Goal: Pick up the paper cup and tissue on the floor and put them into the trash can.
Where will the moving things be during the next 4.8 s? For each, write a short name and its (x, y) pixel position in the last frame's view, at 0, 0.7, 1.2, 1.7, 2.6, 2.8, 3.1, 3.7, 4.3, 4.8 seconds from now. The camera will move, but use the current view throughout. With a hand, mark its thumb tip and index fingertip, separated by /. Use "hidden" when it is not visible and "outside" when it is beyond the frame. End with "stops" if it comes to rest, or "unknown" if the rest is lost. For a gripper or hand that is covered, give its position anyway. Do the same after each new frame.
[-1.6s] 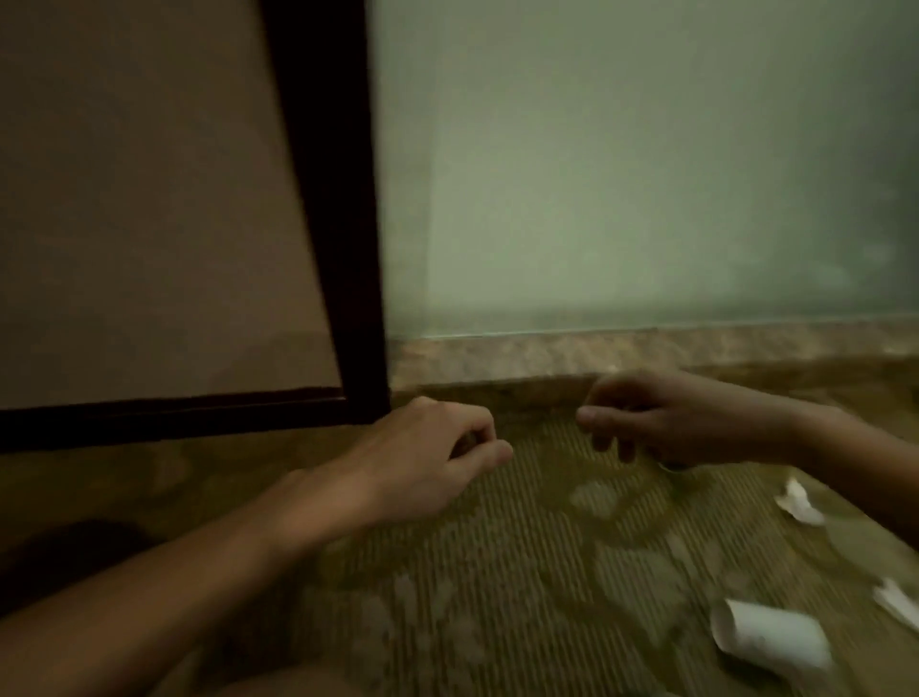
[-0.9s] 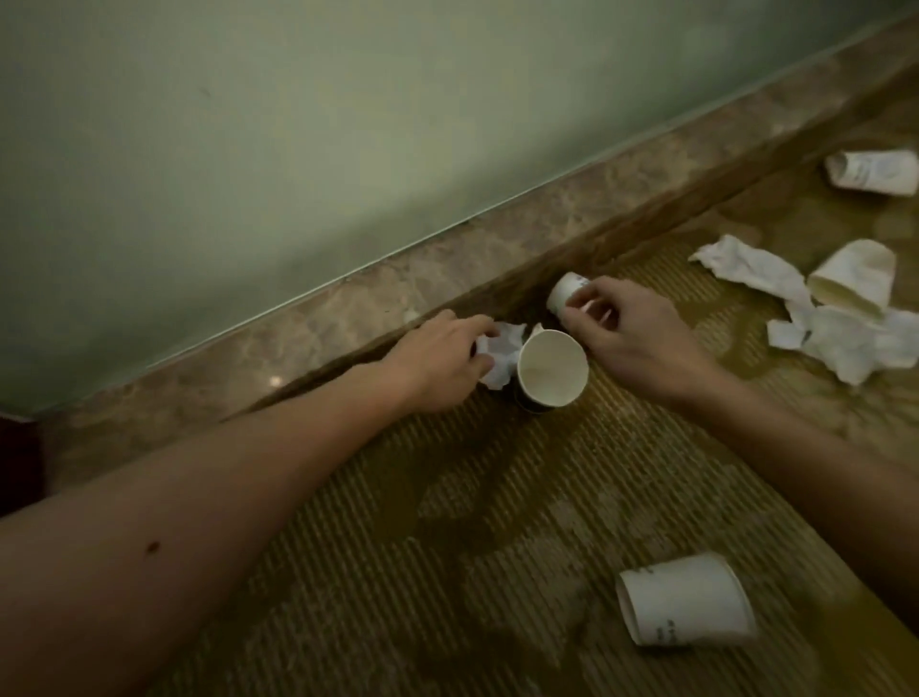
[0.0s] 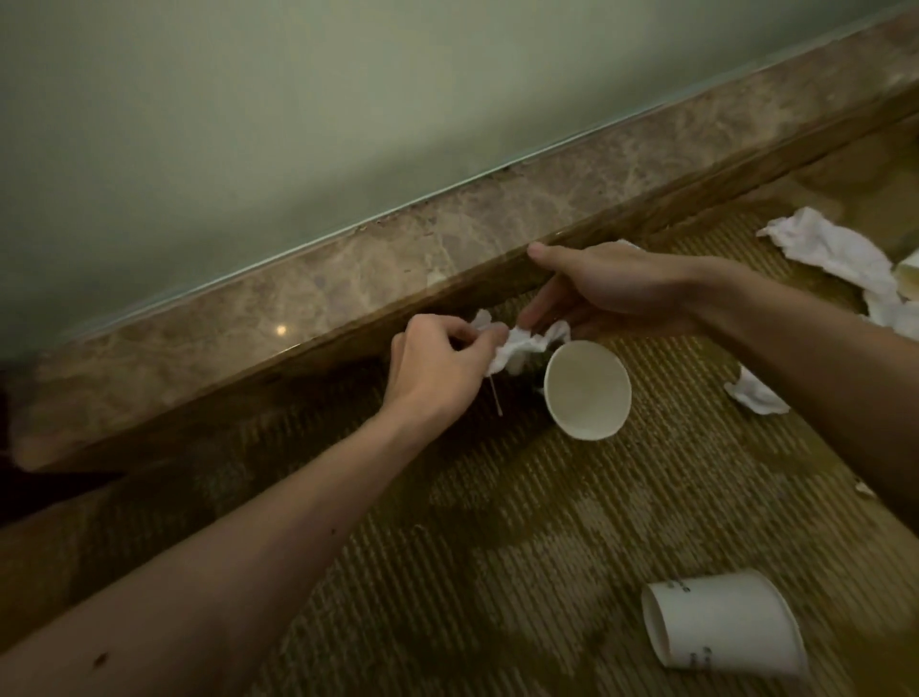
small crumpled white tissue: (517, 345) (364, 442) (374, 465) (404, 478) (461, 503) hidden hidden hidden hidden hidden
cotton swab: (495, 395) (495, 395) (495, 395) (456, 353) (450, 444) hidden hidden hidden hidden hidden
black patterned paper cup: (579, 388) (579, 388) (579, 388) (579, 388) (579, 388) (498, 492) (489, 494) (678, 510) (752, 489) (811, 523)
small crumpled white tissue: (757, 392) (757, 392) (757, 392) (757, 392) (757, 392) (757, 392) (757, 392) (757, 392) (776, 394) hidden
left hand: (501, 318)/(495, 350) (394, 390)/(414, 408) (372, 368)/(394, 444) (405, 366)/(422, 417) (457, 408)/(477, 425) (446, 405)/(474, 418) (470, 382)/(458, 421) (727, 460)/(632, 436) (786, 445)/(710, 442) (848, 484)/(765, 476)
right hand: (526, 252)/(517, 330) (432, 318)/(425, 357) (480, 380)/(505, 367) (455, 352)/(453, 360) (539, 451)/(554, 433) (505, 456)/(546, 423) (486, 464)/(523, 423) (713, 453)/(680, 436) (744, 405)/(752, 404) (877, 480)/(892, 488)

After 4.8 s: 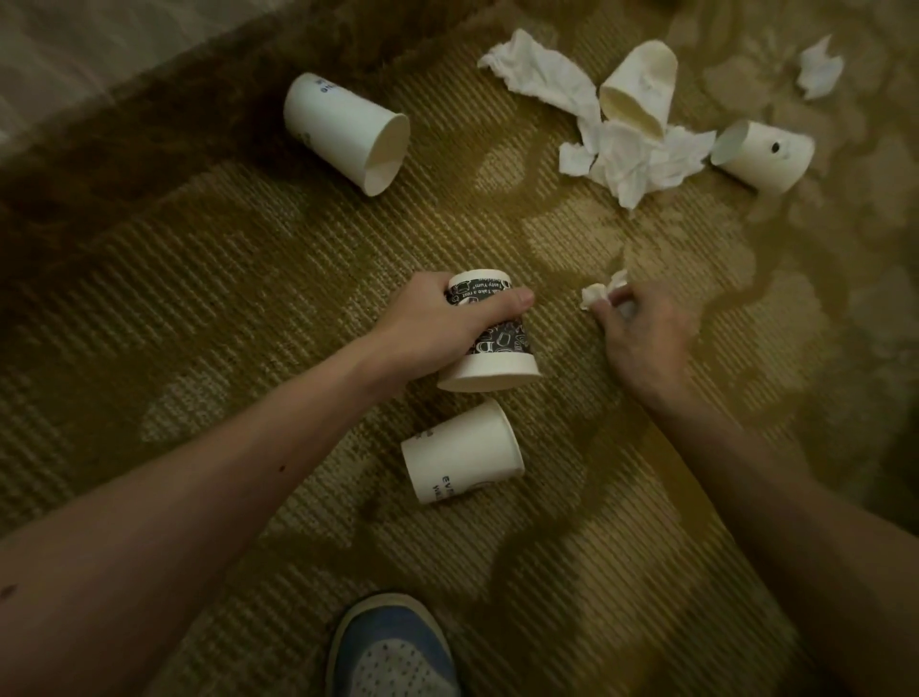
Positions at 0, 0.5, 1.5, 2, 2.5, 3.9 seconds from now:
black patterned paper cup: (487, 332) (406, 299) hidden hidden hidden hidden
long twisted white tissue: (606, 292) (483, 279) hidden hidden hidden hidden
left hand: (536, 294)/(496, 310) (471, 265)/(426, 282) unknown
right hand: (593, 294)/(607, 299) (458, 262)/(467, 254) unknown

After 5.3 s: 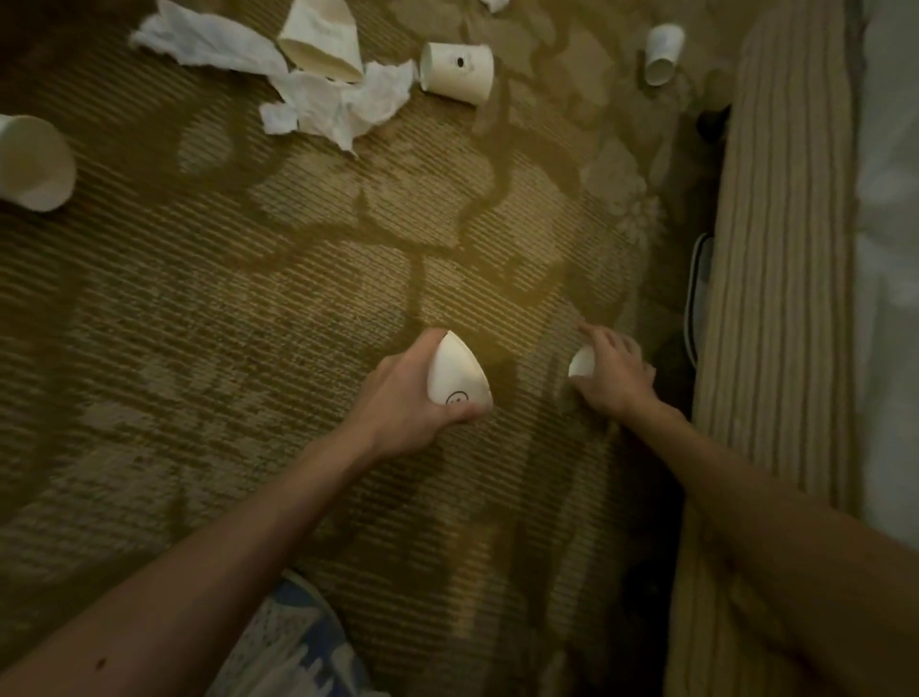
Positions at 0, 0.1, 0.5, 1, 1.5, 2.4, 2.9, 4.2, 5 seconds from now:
white paper cup with smiley and text: (455, 381) (455, 383) (407, 396) (350, 419) (169, 446) outside outside hidden hidden
white paper cup with apple drawing: (583, 365) (588, 371) (575, 393) (415, 336) (183, 350) outside outside hidden hidden
white paper cup with small print: (29, 162) (29, 162) (29, 162) (29, 162) (29, 162) (29, 162) (36, 287) hidden hidden
left hand: (489, 407)/(456, 342) (490, 408)/(453, 340) (446, 411)/(411, 381) (381, 365)/(345, 329) (187, 343)/(204, 329) outside outside unknown
right hand: (565, 377)/(578, 322) (572, 388)/(586, 330) (546, 383)/(572, 352) (405, 295)/(400, 307) (131, 306)/(173, 298) outside outside unknown

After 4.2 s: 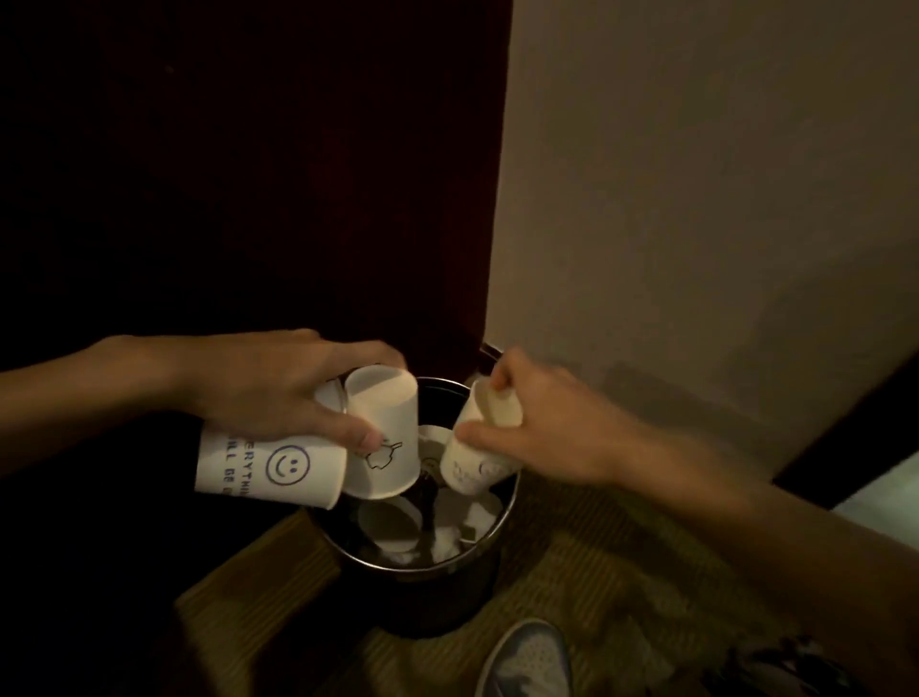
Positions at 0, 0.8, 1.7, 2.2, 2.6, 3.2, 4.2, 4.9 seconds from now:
white paper cup with smiley and text: (273, 460) (268, 459) (308, 452) (347, 405) (376, 450) (322, 472) hidden hidden
white paper cup with apple drawing: (382, 433) (336, 403) (443, 477) (413, 465) (413, 465) (413, 465) hidden hidden
white paper cup with small print: (481, 438) (403, 519) (403, 519) (403, 519) (403, 519) (403, 519) hidden hidden
left hand: (383, 441)/(416, 382) (343, 401)/(364, 355) (351, 388)/(369, 378) (350, 380)/(355, 351) (395, 463)/(383, 380) (455, 344)/(417, 373) unknown
right hand: (454, 426)/(482, 380) (359, 455)/(382, 387) (421, 486)/(432, 436) (387, 388)/(377, 371) (406, 446)/(396, 449) (536, 411)/(574, 428) unknown

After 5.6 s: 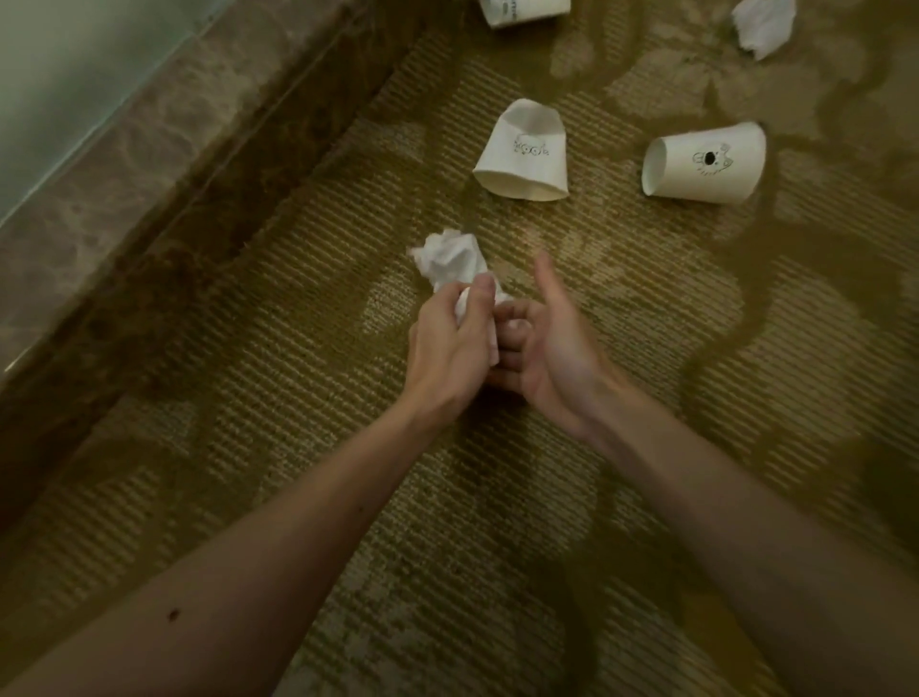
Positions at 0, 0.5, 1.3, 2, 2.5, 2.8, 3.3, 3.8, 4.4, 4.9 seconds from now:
bunch of large white tissues: (462, 280) (494, 432) (471, 321) (461, 232) (159, 452) outside hidden hidden hidden hidden
crushed paper cup with cartoon face: (524, 151) (524, 151) (524, 151) (531, 149) (217, 340) outside hidden hidden hidden hidden
left hand: (484, 274)/(497, 307) (474, 333)/(519, 401) (474, 304)/(507, 319) (453, 175)/(469, 253) (222, 373)/(230, 374) outside unknown
right hand: (535, 259)/(466, 316) (518, 333)/(466, 359) (483, 264)/(429, 327) (539, 166)/(573, 169) (279, 327)/(289, 305) outside unknown

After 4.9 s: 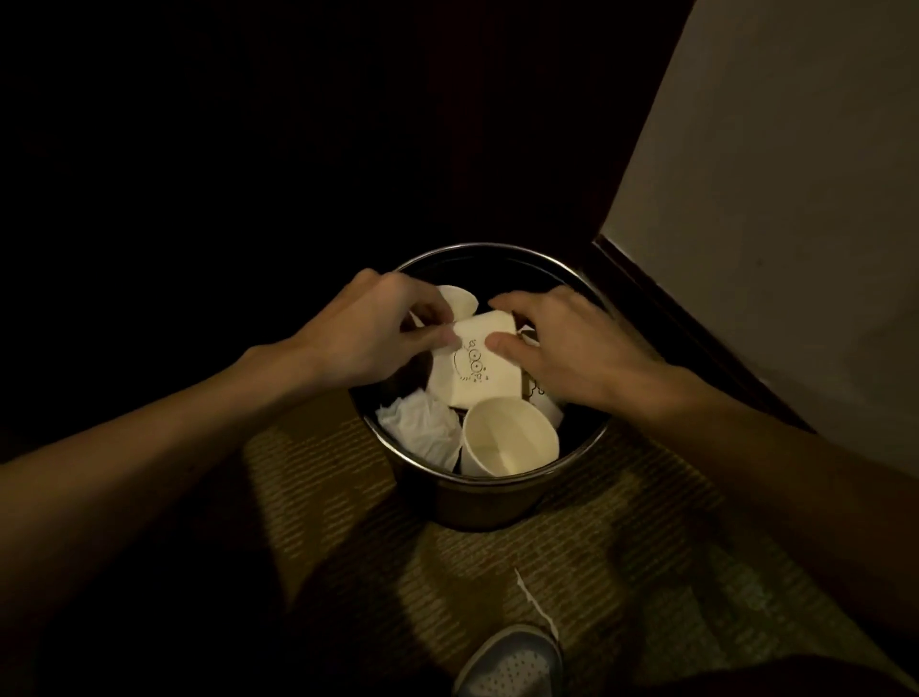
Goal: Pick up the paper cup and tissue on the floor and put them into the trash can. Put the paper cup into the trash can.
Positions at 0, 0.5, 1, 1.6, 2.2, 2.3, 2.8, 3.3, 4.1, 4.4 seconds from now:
left hand: (459, 328)/(458, 313) (844, 373)/(767, 364) unknown
right hand: (484, 332)/(486, 287) (873, 472)/outside unknown

